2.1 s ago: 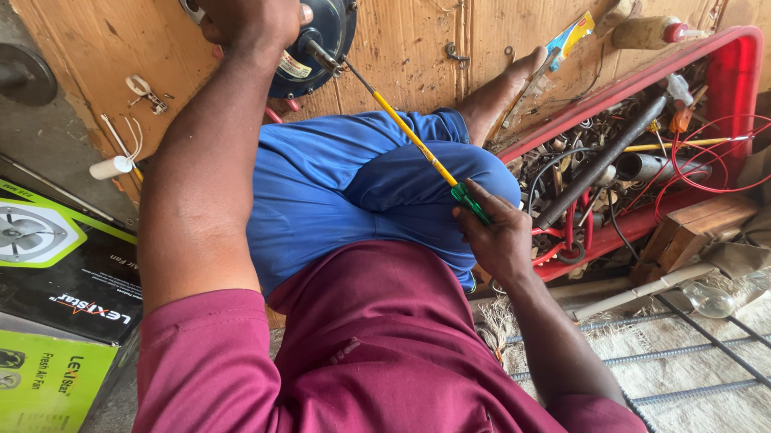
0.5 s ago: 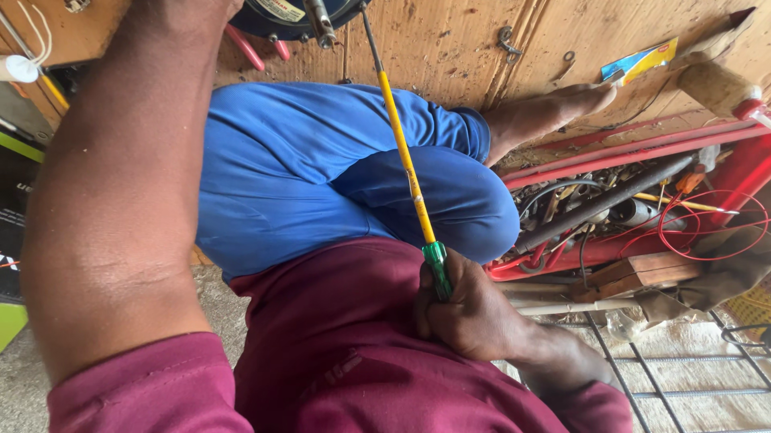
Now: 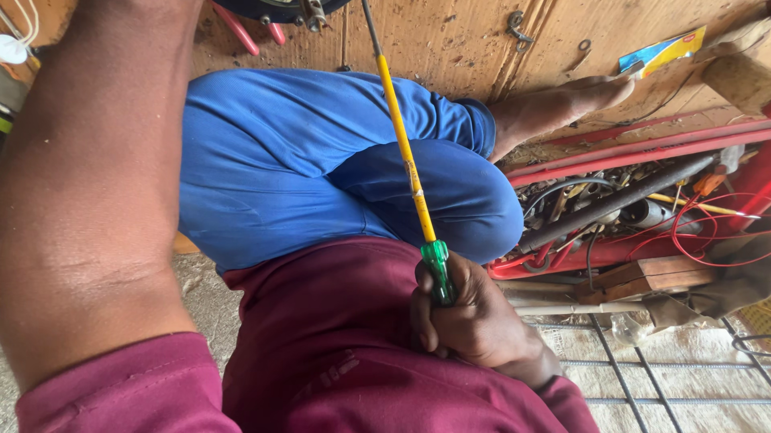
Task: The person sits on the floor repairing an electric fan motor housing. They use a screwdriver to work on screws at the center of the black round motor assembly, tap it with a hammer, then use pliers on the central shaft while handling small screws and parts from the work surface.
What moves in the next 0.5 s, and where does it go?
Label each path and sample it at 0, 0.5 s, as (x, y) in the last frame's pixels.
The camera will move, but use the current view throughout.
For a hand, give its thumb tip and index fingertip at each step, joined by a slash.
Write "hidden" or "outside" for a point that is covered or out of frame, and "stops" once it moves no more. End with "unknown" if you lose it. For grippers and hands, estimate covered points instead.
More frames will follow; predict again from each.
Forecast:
right hand: (432, 328)/(423, 285) (435, 281)/(433, 240)

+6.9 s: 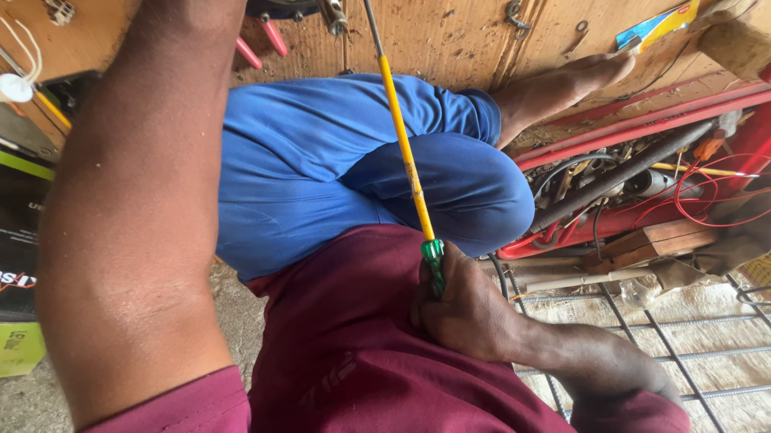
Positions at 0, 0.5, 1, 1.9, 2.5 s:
long yellow screwdriver with green handle: (402, 138) (406, 149) (410, 115) (591, 98) (544, 82)
right hand: (419, 305)/(431, 281) (419, 311)/(426, 282) (433, 255)/(438, 230) (472, 203)/(495, 200) (473, 204)/(489, 175)

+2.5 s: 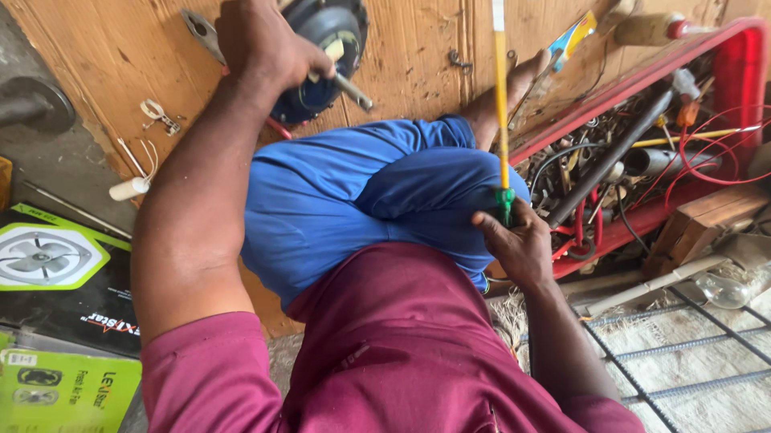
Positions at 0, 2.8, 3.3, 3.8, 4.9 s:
black round fan motor housing: hidden hidden hidden (317, 70) (371, 52)
long yellow screwdriver with green handle: (502, 102) (400, 140) (398, 148) (405, 131) outside
right hand: (481, 216)/(491, 192) (464, 273)/(468, 265) (453, 300)/(466, 285) (461, 280)/(465, 257) (467, 56)/(487, 42)

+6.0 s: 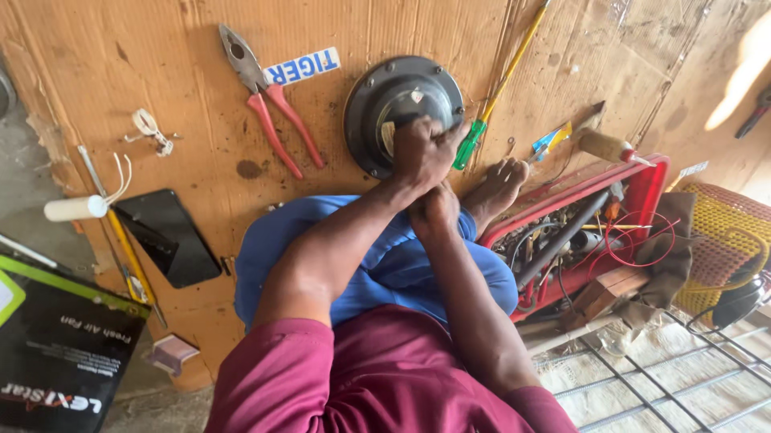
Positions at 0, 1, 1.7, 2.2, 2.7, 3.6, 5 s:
black round fan motor housing: (402, 117) (366, 119) (343, 102) (337, 99) (364, 108) (380, 111) (361, 115)
left hand: (464, 128)/(437, 152) (404, 139)/(384, 153) (355, 96)/(341, 104) (359, 77)/(338, 87) (398, 98)/(380, 126) (417, 132)/(401, 142) (379, 126)/(361, 131)
right hand: (429, 168)/(426, 158) (536, 432)/(533, 394) outside (445, 288)/(449, 270) (402, 153)/(387, 152) (425, 140)/(409, 138) (473, 194)/(477, 173)

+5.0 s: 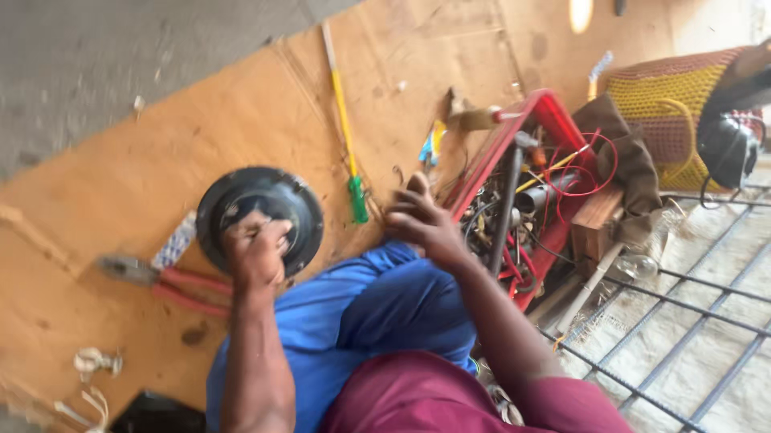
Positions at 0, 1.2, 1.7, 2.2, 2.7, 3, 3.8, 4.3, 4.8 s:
black round fan motor housing: (260, 224) (146, 61) (177, 74) (179, 78) (182, 77) (173, 69) (170, 74) (175, 76) (179, 71)
hammer with dark metal handle: (506, 207) (542, 209) (487, 154) (172, 79) (147, 57) (174, 66) (220, 91) (199, 70) (184, 70)
left hand: (283, 221)/(266, 237) (206, 91)/(100, 28) (201, 94)/(139, 53) (209, 95)/(144, 51) (210, 95)/(150, 55) (207, 94)/(138, 38) (200, 94)/(149, 37) (221, 103)/(146, 38) (213, 99)/(152, 36)
right hand: (400, 220)/(399, 197) (533, 223)/(537, 217) (529, 86)/(540, 41) (224, 70)/(223, 41) (228, 54)/(217, 52) (229, 53)/(224, 32) (248, 76)/(243, 63) (261, 69)/(257, 52) (250, 63)/(248, 48)

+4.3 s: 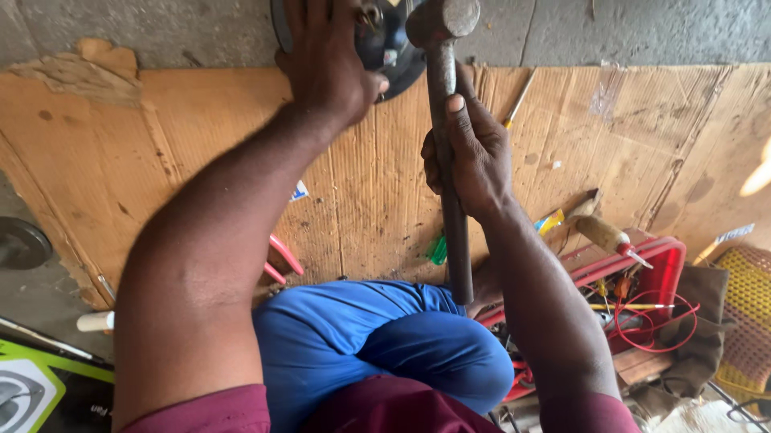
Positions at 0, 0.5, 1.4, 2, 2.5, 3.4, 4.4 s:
black round fan motor housing: (359, 36) (365, 32) (331, 64) (370, 230) (403, 232) (376, 194) (367, 202)
hammer with dark metal handle: (449, 150) (433, 142) (545, 420) (536, 396) stops
left hand: (381, 80)/outside (375, 72)/outside (346, 48)/(338, 55) (393, 250)/(381, 261) (428, 267)/(413, 277) (347, 221)/(341, 203) (311, 204)/(302, 188)
right hand: (460, 105)/(457, 69) (451, 91)/(450, 59) (522, 383)/(544, 371) (416, 272)/(407, 261) (434, 187)/(448, 176) (412, 221)/(413, 208) (378, 241)/(383, 238)

